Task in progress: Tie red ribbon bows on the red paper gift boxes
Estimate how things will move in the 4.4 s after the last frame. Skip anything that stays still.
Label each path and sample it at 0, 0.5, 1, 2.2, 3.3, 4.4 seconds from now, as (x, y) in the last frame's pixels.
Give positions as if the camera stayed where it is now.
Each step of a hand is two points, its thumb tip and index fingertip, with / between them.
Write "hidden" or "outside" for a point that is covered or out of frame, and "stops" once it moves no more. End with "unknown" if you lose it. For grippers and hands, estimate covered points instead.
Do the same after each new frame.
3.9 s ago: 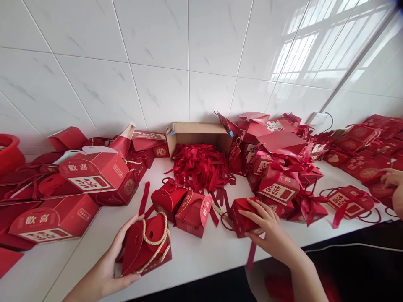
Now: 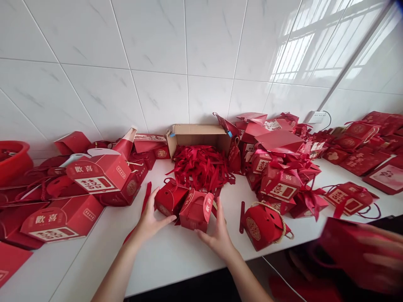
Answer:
red gift box with round gold emblem: (170, 200) (175, 204) (208, 220) (263, 214) (273, 217) (285, 219)
pinkish-red gift box with rounded lettered flap: (196, 211) (202, 215) (237, 248) (302, 232) (307, 221) (318, 220)
left hand: (174, 212)/(159, 187) (180, 217)/(164, 194) (214, 239)/(194, 208) (274, 236)/(246, 199) (275, 236)/(257, 199) (282, 243)/(266, 207)
right hand: (198, 229)/(220, 198) (202, 234)/(221, 199) (235, 269)/(256, 237) (296, 243)/(334, 236) (292, 231)/(328, 234) (356, 190)/(339, 189)

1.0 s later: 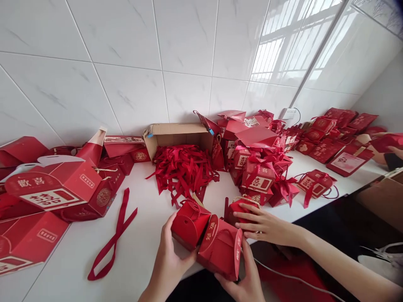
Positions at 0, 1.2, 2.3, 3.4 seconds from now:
red gift box with round gold emblem: (190, 224) (244, 210) (253, 211) (264, 212)
pinkish-red gift box with rounded lettered flap: (221, 247) (279, 221) (282, 210) (292, 208)
left hand: (197, 242)/(175, 213) (255, 229)/(228, 197) (256, 229)/(239, 196) (263, 234)/(247, 202)
right hand: (220, 268)/(238, 233) (275, 233)/(305, 221) (271, 221)/(301, 220) (319, 178)/(307, 178)

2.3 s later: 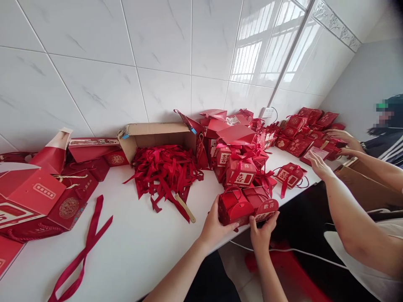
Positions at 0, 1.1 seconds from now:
red gift box with round gold emblem: (234, 207) (245, 207)
pinkish-red gift box with rounded lettered flap: (261, 204) (269, 201)
left hand: (237, 225)/(221, 194) (243, 229)/(229, 199)
right hand: (251, 215)/(277, 211) (290, 171)/(281, 172)

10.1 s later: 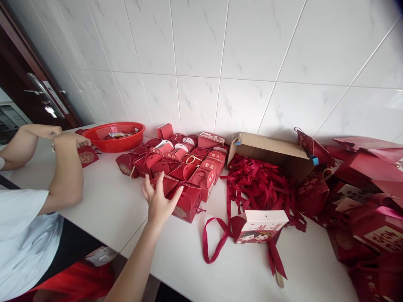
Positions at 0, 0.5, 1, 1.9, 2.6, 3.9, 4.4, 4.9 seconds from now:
cream and red gift box with cartoon couple: (259, 227) (259, 227) (259, 227) (247, 256) hidden (236, 243) (259, 226) (251, 228)
small gold metal fastener: hidden hidden hidden hidden hidden hidden (329, 203) outside
left hand: (180, 187)/(164, 173) (190, 203)/(178, 188) (213, 253)/(218, 235) (235, 262)/(240, 265) unknown

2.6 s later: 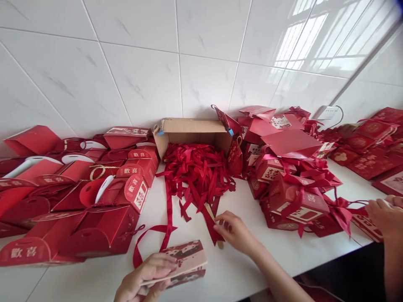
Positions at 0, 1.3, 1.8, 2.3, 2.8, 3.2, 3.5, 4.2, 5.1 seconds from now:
cream and red gift box with cartoon couple: hidden (177, 252) (182, 233) stops
flat wooden stick: (214, 226) (214, 226) (214, 226) (214, 226) (224, 256) (212, 298) outside (179, 261) (171, 260)
small gold metal fastener: hidden hidden (225, 184) (272, 187) (273, 191) (269, 189) (250, 213) (182, 275) (179, 276)
right hand: (218, 223)/(215, 221) (235, 165)/(233, 168) (230, 183)/(229, 185) (271, 192)/(282, 191) (275, 197)/(281, 198) (271, 195)/(276, 193) (255, 218)/(257, 216) (187, 292)/(185, 291) (197, 276)/(182, 296)

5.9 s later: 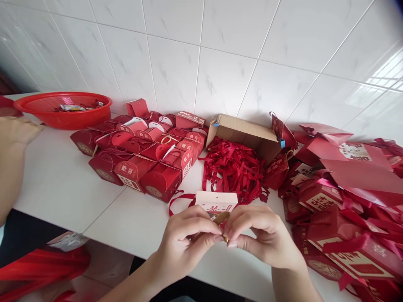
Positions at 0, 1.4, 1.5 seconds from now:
flat wooden stick: (220, 219) (218, 209) (216, 209)
small gold metal fastener: (226, 239) (232, 228) (231, 227)
left hand: (220, 233)/(225, 238) (218, 220)/(230, 223) (216, 218)/(229, 219)
right hand: (227, 247)/(228, 250) (234, 235)/(232, 235) (235, 233)/(231, 232)

